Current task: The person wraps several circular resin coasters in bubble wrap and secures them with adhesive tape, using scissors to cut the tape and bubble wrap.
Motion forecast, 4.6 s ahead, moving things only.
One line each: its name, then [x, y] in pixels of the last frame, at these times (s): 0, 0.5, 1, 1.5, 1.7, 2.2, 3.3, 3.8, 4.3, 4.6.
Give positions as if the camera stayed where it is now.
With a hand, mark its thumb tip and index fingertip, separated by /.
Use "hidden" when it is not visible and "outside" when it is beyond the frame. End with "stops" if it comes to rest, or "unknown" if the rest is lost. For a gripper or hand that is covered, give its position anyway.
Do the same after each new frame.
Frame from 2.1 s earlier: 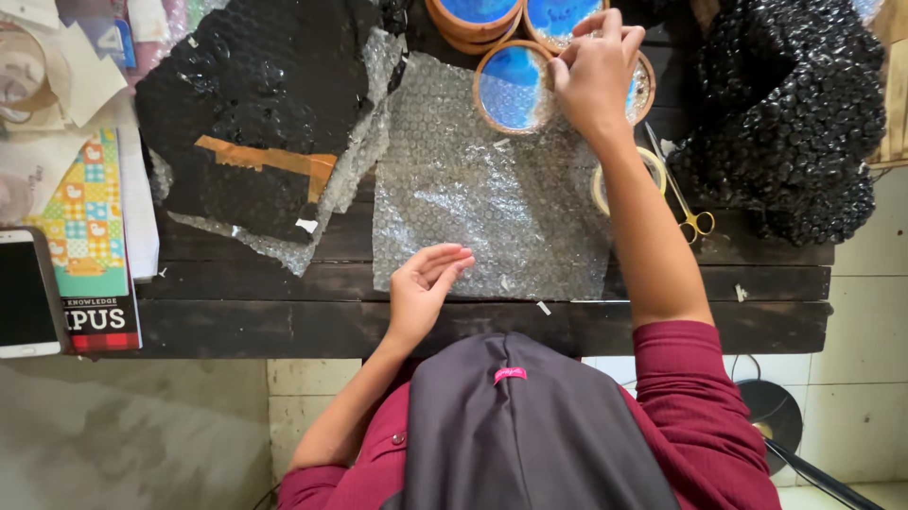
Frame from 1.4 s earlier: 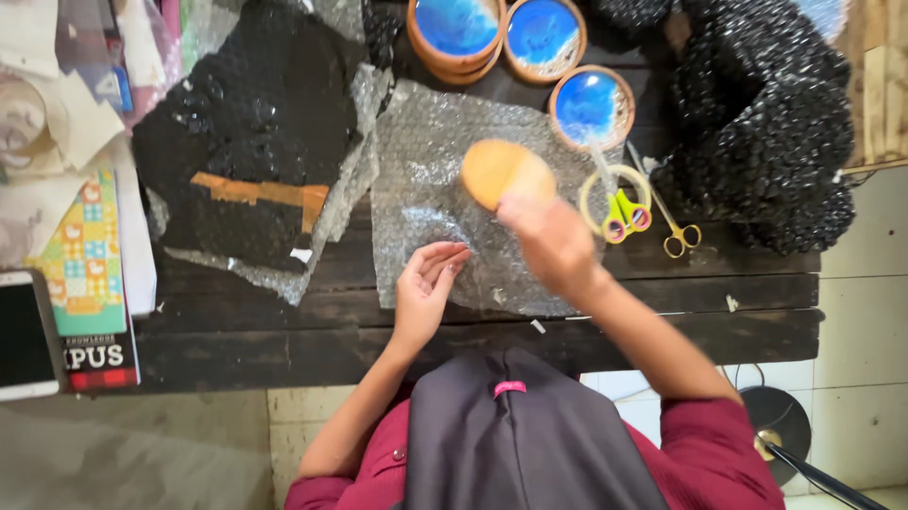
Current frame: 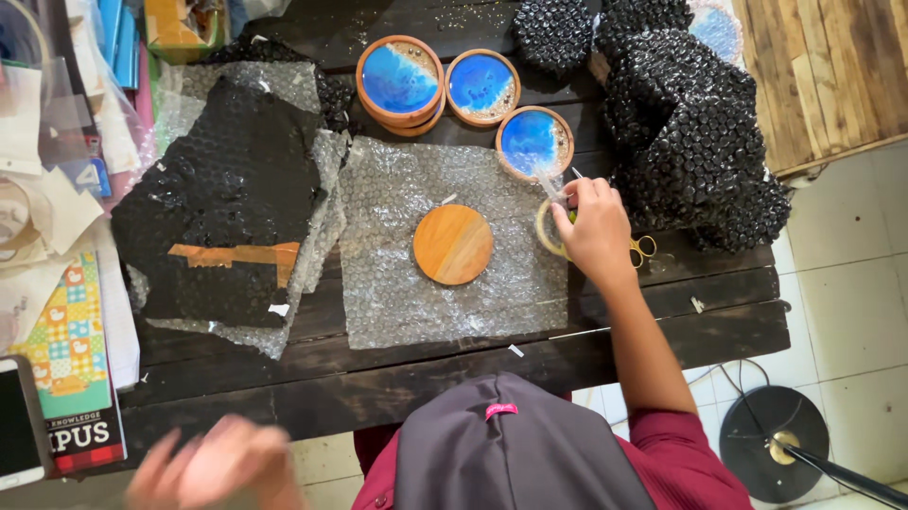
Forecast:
left hand: [285, 379]/[270, 369] [371, 268]/[338, 235] [362, 263]/[338, 238] [427, 276]/[413, 214] [437, 278]/[416, 212] [438, 276]/[416, 213] [467, 282]/[465, 219] [479, 303]/[470, 215] [450, 266]/[463, 225] [470, 283]/[462, 222]
right hand: [552, 212]/[569, 196] [545, 249]/[567, 247] [547, 235]/[560, 239] [458, 246]/[464, 235] [436, 259]/[437, 243] [445, 265]/[434, 242] [475, 247]/[465, 228] [466, 254]/[465, 243] [473, 249]/[472, 248] [473, 252]/[470, 247]

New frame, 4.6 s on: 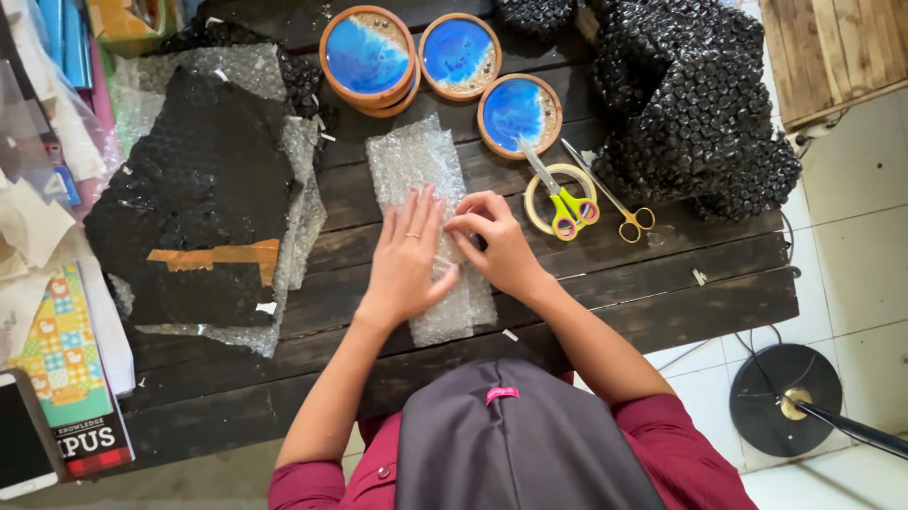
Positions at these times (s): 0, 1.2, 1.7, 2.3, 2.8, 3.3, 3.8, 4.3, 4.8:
scissors with green and pink handles: [558, 195] [558, 195] [558, 195] [558, 195] [558, 195] [558, 195] [556, 198] [558, 191] [539, 224]
roll of cream adhesive tape: [559, 198] [559, 198] [559, 198] [559, 198] [559, 198] [559, 198] [559, 198] [548, 203] [512, 203]
left hand: [453, 264]/[439, 201] [462, 334]/[427, 250] [465, 334]/[440, 262] [439, 283]/[445, 269] [450, 287]/[454, 279] [448, 286]/[456, 280] [508, 213]/[520, 172] [541, 244]/[533, 169] [509, 243]/[503, 187]
right hand: [453, 232]/[449, 227] [434, 253]/[435, 200] [436, 250]/[434, 201] [457, 256]/[453, 240] [495, 285]/[484, 281] [527, 251]/[505, 240] [562, 227]/[576, 195] [559, 225]/[570, 197] [505, 253]/[525, 209]

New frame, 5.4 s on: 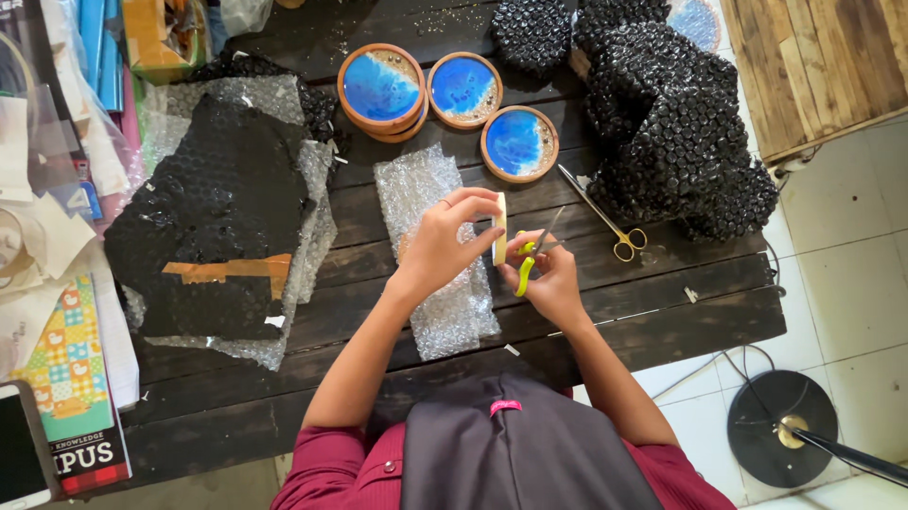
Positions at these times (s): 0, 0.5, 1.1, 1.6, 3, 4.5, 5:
scissors with green and pink handles: [533, 254] [544, 245] [547, 214] [557, 228] [540, 224] [560, 199] [542, 203]
roll of cream adhesive tape: [499, 228] [494, 225] [495, 215] [491, 215] [494, 217] [534, 219] [534, 219]
left hand: [500, 230]/[500, 214] [491, 208]/[484, 213] [502, 209]/[496, 209] [502, 198]/[494, 200] [508, 190]/[499, 191] [461, 236]/[461, 239] [465, 245]/[461, 247]
right hand: [498, 267]/[512, 247] [497, 251]/[514, 243] [502, 232]/[521, 220] [565, 258]/[570, 216] [559, 258]/[559, 212] [564, 235]/[576, 199] [481, 253]/[483, 232]

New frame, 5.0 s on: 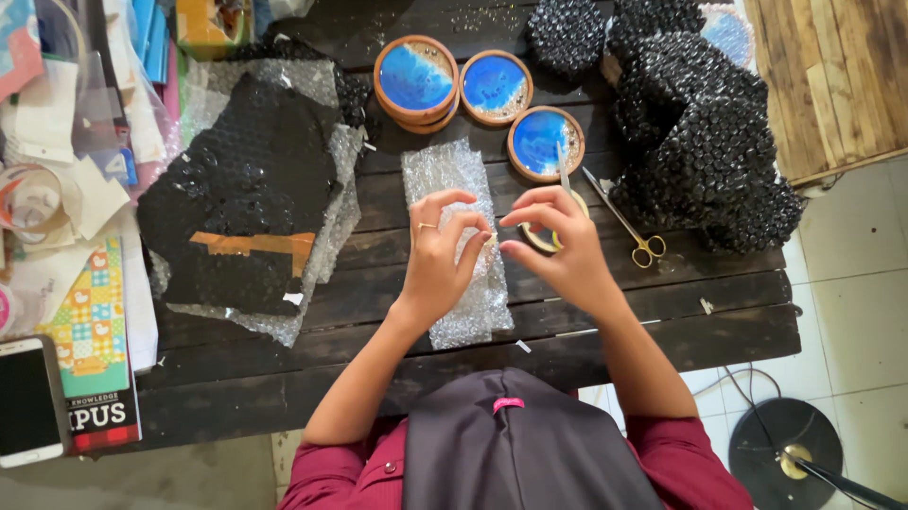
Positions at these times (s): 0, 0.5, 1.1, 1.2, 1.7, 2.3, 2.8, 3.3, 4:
clear bubble wrap sheet: [457, 244] [457, 244] [453, 236] [452, 234] [452, 235] [451, 234] [452, 233] [452, 232] [451, 219]
left hand: [487, 230]/[483, 232] [465, 241]/[469, 237] [460, 280]/[462, 275] [462, 281]/[465, 275] [459, 284]/[470, 274] [436, 282]/[457, 268] [412, 317]/[439, 285] [441, 325]/[445, 289] [448, 275]/[458, 271]
right hand: [502, 239]/[506, 219] [494, 242]/[495, 240] [508, 311]/[510, 317] [513, 307]/[512, 312] [511, 307]/[512, 310] [500, 285]/[502, 291] [515, 291]/[514, 295] [524, 299]/[523, 304] [512, 271]/[513, 275]

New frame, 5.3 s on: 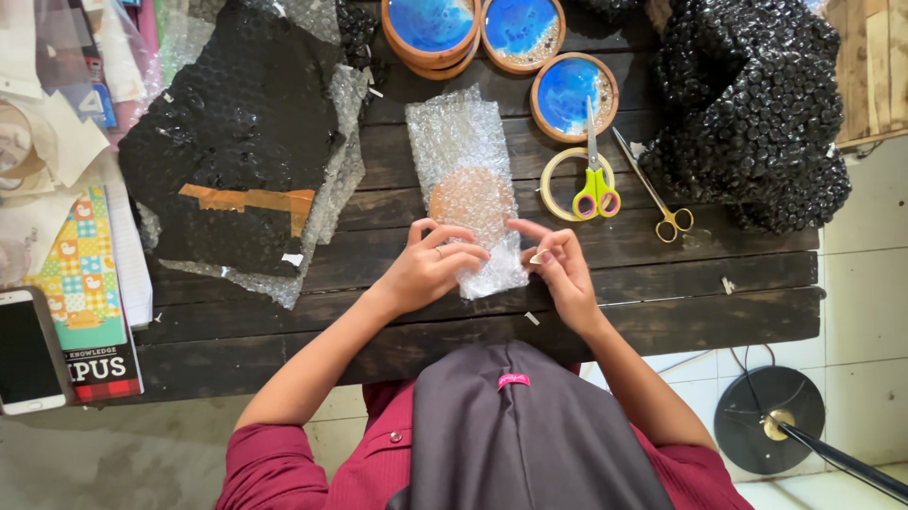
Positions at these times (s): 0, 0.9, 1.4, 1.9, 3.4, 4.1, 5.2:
clear bubble wrap sheet: [465, 193] [465, 191] [464, 191] [462, 174] stops
left hand: [468, 263]/[474, 267] [461, 259]/[485, 262] [480, 268]/[480, 267] [478, 249]/[482, 228] [484, 227]/[480, 174] [492, 242]/[493, 221] [493, 239]/[497, 220]
right hand: [544, 252]/[542, 255] [544, 236]/[539, 238] [525, 243]/[521, 245] [515, 218]/[516, 219] [503, 242]/[506, 248] [503, 195]/[509, 193] [483, 185]/[506, 175]

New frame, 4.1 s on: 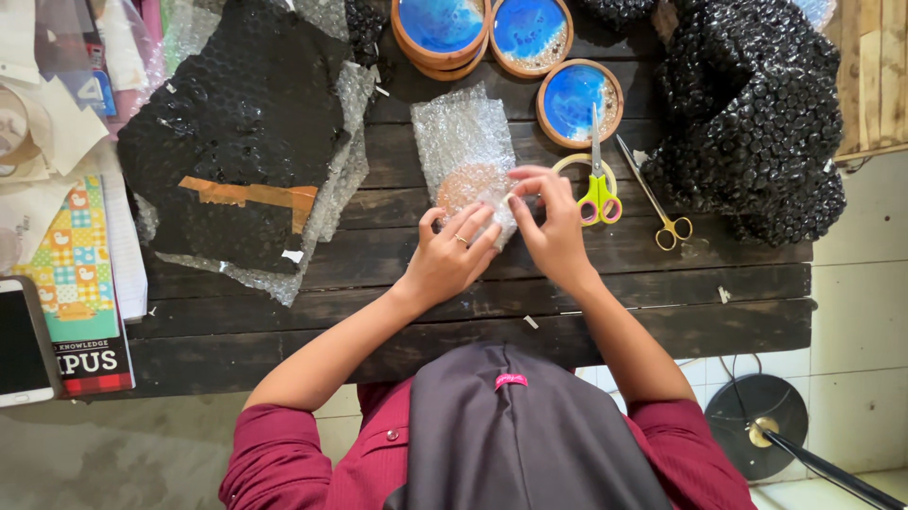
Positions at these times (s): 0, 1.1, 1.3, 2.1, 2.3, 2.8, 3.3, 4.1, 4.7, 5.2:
round wooden coaster with blue resin face: [475, 203] [475, 203] [475, 203] [475, 203] [477, 207] [477, 213] [477, 212] [474, 217] [481, 224] [486, 230]
clear bubble wrap sheet: [467, 170] [468, 171] [468, 169] [471, 173] [469, 175] [469, 182] [470, 179] [477, 185] [490, 193] [499, 199]
left hand: [497, 246]/[498, 225] [497, 242]/[502, 224] [498, 242]/[505, 222] [447, 207]/[424, 193] [453, 204]/[430, 200] [440, 206]/[421, 191] [450, 204]/[426, 184] [460, 201]/[443, 168] [488, 204]/[477, 197] [499, 216]/[483, 204]
right hand: [509, 199]/[516, 198] [490, 189]/[513, 179] [489, 183]/[513, 182] [498, 181]/[528, 183] [501, 183]/[528, 189] [518, 183]/[529, 185] [501, 181]/[513, 184] [523, 178]/[527, 159] [513, 194]/[515, 180] [503, 199]/[518, 182]

